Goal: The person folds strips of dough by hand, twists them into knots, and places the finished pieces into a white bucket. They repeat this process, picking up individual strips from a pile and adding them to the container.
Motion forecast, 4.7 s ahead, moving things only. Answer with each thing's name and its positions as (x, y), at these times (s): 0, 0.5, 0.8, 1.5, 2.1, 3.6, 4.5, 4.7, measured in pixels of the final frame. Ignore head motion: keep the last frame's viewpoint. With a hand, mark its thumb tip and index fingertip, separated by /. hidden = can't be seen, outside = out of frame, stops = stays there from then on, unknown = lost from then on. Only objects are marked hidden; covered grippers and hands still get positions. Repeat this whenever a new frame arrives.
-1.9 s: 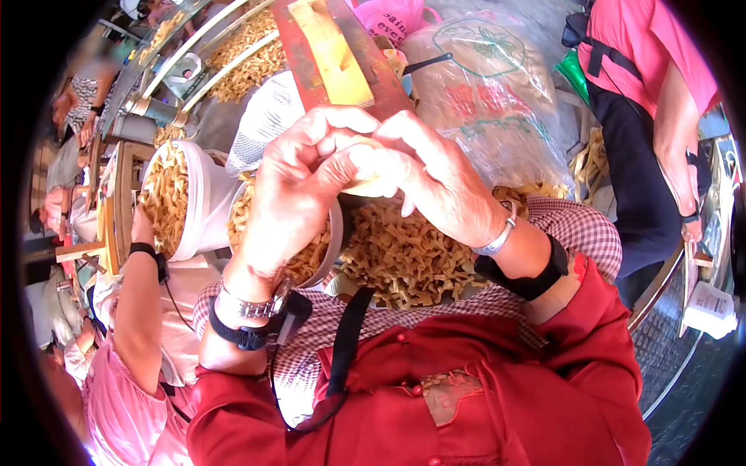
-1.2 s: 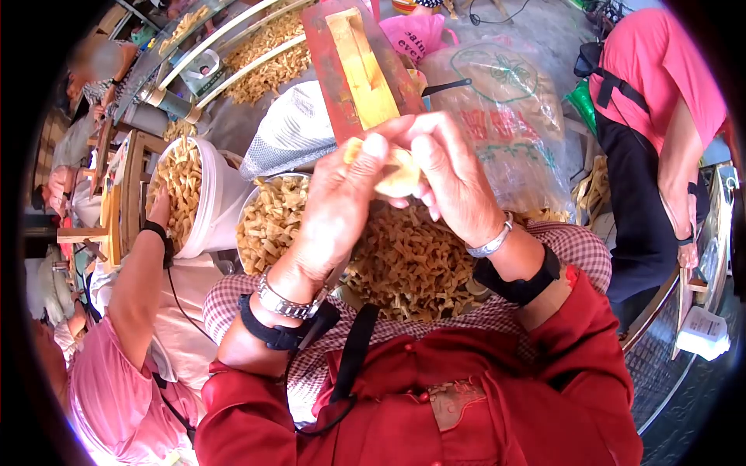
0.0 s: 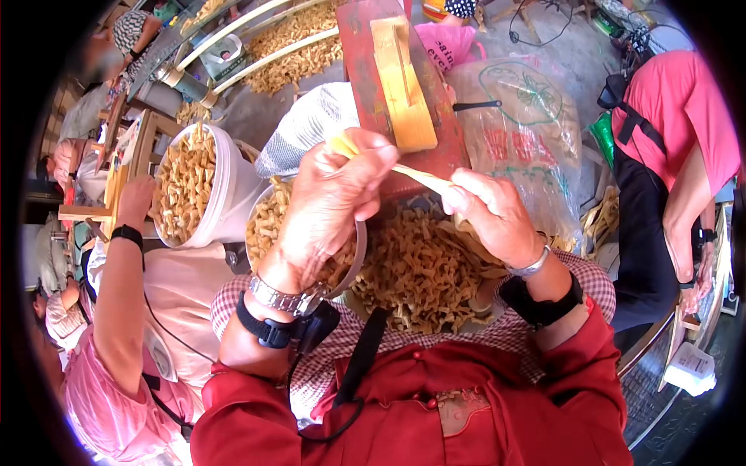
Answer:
long pale yellow dough strip: (422, 178) (421, 62) (435, 83) (362, 293) (360, 331) (449, 234) (444, 211) (419, 205)
left hand: (385, 149)/(387, 146) (386, 52)/(386, 55) (389, 132)/(383, 149) (441, 134)/(383, 101) (408, 240)/(383, 252) (453, 240)/(464, 179) (331, 160)/(397, 184) (320, 156)/(382, 189)
right hand: (450, 194)/(449, 203) (457, 69)/(459, 72) (457, 106)/(452, 102) (396, 287)/(402, 278) (420, 335)/(438, 331) (466, 207)/(446, 199) (506, 189)/(493, 200) (469, 213)/(460, 209)

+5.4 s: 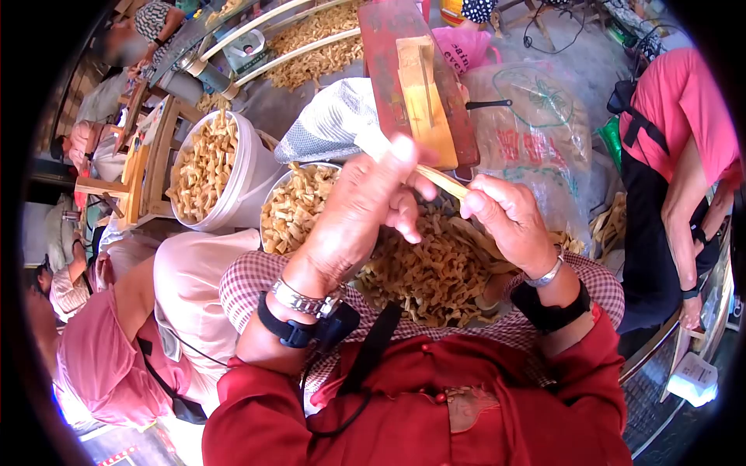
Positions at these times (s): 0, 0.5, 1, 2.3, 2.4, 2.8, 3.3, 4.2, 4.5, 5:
long pale yellow dough strip: (443, 182) (432, 160) (441, 77) (461, 187) (463, 194) (442, 195) (437, 199) (424, 178) (429, 186) (425, 98)
left hand: (395, 134)/(433, 159) (382, 130)/(387, 125) (405, 65)/(409, 66) (442, 174)/(444, 191) (446, 189)/(447, 203) (429, 177)/(437, 167) (441, 185)/(458, 156) (371, 124)/(418, 148) (420, 160)/(421, 169) (387, 81)/(391, 86)
right hand: (469, 195)/(471, 211) (476, 179)/(479, 193) (481, 90)/(488, 109) (490, 172)/(470, 168) (489, 173)/(473, 165) (457, 167)/(453, 195) (461, 180)/(447, 178) (461, 191)/(456, 197) (443, 196)/(440, 206) (462, 106)/(471, 120)

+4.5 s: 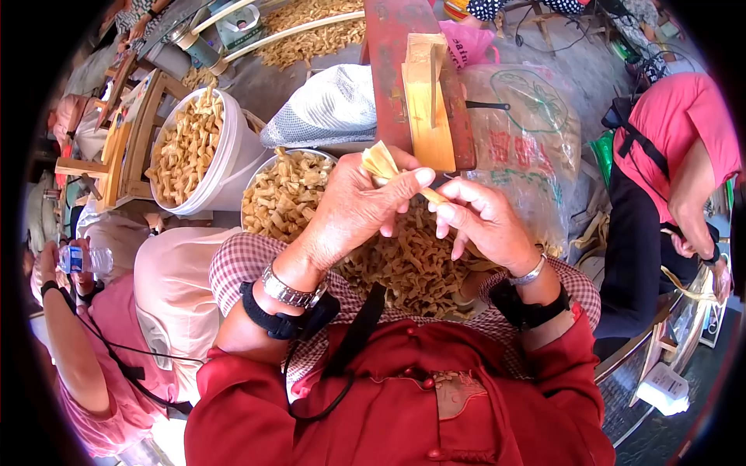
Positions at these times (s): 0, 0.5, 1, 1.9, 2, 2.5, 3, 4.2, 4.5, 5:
long pale yellow dough strip: (429, 195) (438, 104) (455, 113) (453, 204) (448, 212) (459, 196) (446, 207) (432, 169) (448, 85) (400, 206)
left hand: (425, 169)/(423, 177) (401, 81)/(403, 87) (404, 117)/(400, 128) (445, 189)/(449, 186) (449, 188)/(450, 179) (451, 183)/(471, 162) (452, 174)/(466, 165) (390, 130)/(397, 134) (418, 65)/(418, 74) (426, 188)/(405, 211)
right hand: (442, 205)/(436, 213) (475, 117)/(479, 131) (471, 129)/(474, 134) (475, 179)/(461, 190) (466, 185)/(450, 195) (479, 189)/(464, 192) (473, 182)/(459, 173) (466, 181)/(468, 190) (486, 99)/(484, 107) (430, 214)/(439, 208)

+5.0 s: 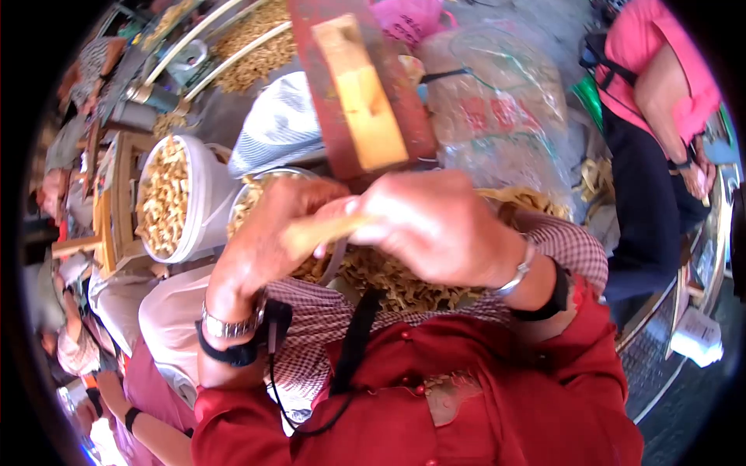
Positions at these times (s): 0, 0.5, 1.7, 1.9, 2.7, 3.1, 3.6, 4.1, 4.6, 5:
long pale yellow dough strip: (326, 230) (418, 179) (377, 201) (376, 206) (375, 229) (382, 203) (367, 216) (377, 202) (360, 96) (399, 93)
left hand: (362, 196)/(354, 223) (409, 202)/(414, 206) (364, 180)/(380, 159) (357, 185)/(382, 160) (346, 170)/(404, 184) (292, 157)/(364, 172) (307, 151)/(372, 169) (366, 182)/(365, 178) (307, 85)/(313, 88) (313, 98)/(316, 115)
right hand: (362, 230)/(375, 219) (384, 294)/(385, 288) (398, 198)/(381, 185) (403, 202)/(379, 187) (406, 179)/(394, 174) (430, 187)/(438, 209) (391, 220)/(398, 235) (392, 203)/(400, 222) (409, 100)/(427, 114) (414, 102)/(419, 107)

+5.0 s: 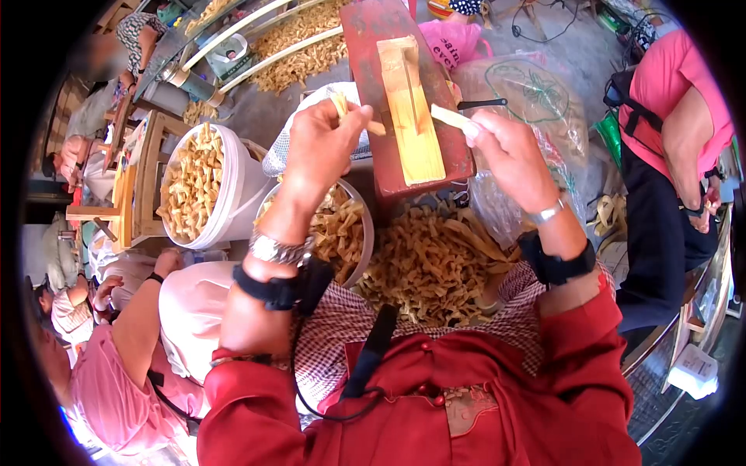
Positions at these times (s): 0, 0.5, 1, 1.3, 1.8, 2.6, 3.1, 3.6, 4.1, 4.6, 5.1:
long pale yellow dough strip: (452, 119) (458, 263) (460, 206) (443, 220) (437, 207) (431, 191) (417, 124) (457, 112) (468, 257) (458, 253) (445, 230)
left hand: (375, 111)/(374, 127) (478, 231)/(474, 272) (452, 205)/(450, 198) (450, 212)/(442, 192) (462, 220)/(464, 173) (401, 161)/(412, 172) (365, 99)/(373, 110) (389, 141)/(375, 164) (484, 223)/(492, 268) (438, 186)/(454, 189) (449, 209)/(441, 187)
right hand: (465, 129)/(468, 133) (369, 355)/(381, 343) (479, 184)/(477, 191) (450, 209)/(456, 204) (465, 190)/(443, 190) (455, 202)/(448, 199) (463, 140)/(471, 150) (467, 133)/(467, 136) (370, 357)/(376, 341) (499, 203)/(494, 205) (459, 192)/(440, 207)

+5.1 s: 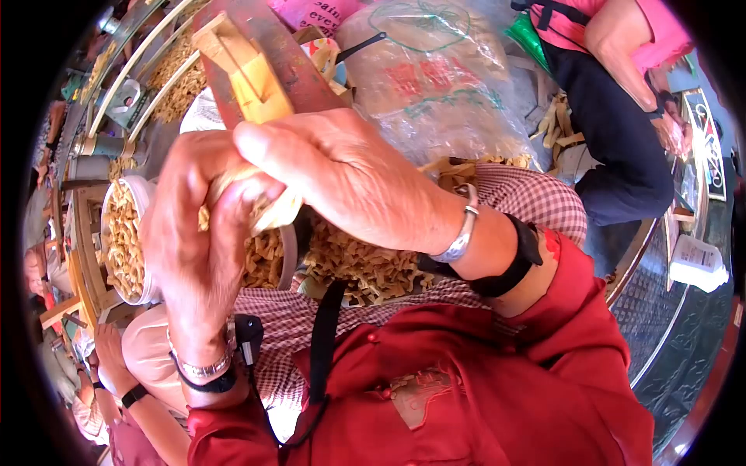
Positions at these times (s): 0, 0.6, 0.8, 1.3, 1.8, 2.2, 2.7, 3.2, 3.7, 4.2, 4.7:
long pale yellow dough strip: (266, 200) (273, 174) (267, 191) (228, 159) (236, 170) (218, 144) (288, 77) (320, 252) (216, 201) (243, 191) (240, 201)
left hand: (255, 173)/(240, 152) (248, 170)/(263, 114) (243, 149)/(265, 109) (130, 146)/(189, 127) (201, 143)/(218, 154) (176, 130)/(180, 140) (201, 106)/(212, 125) (335, 224)/(355, 228) (183, 201)/(222, 200) (236, 187)/(238, 177) (227, 166)/(225, 147)
right hand: (245, 149)/(266, 173) (277, 137)/(265, 146) (268, 145)/(262, 143) (296, 153)/(311, 143) (273, 179)/(273, 163) (255, 138)/(279, 144) (299, 74)/(312, 72) (258, 367)/(259, 360) (215, 145)/(230, 148) (229, 128)/(230, 155) (235, 163)/(250, 148)

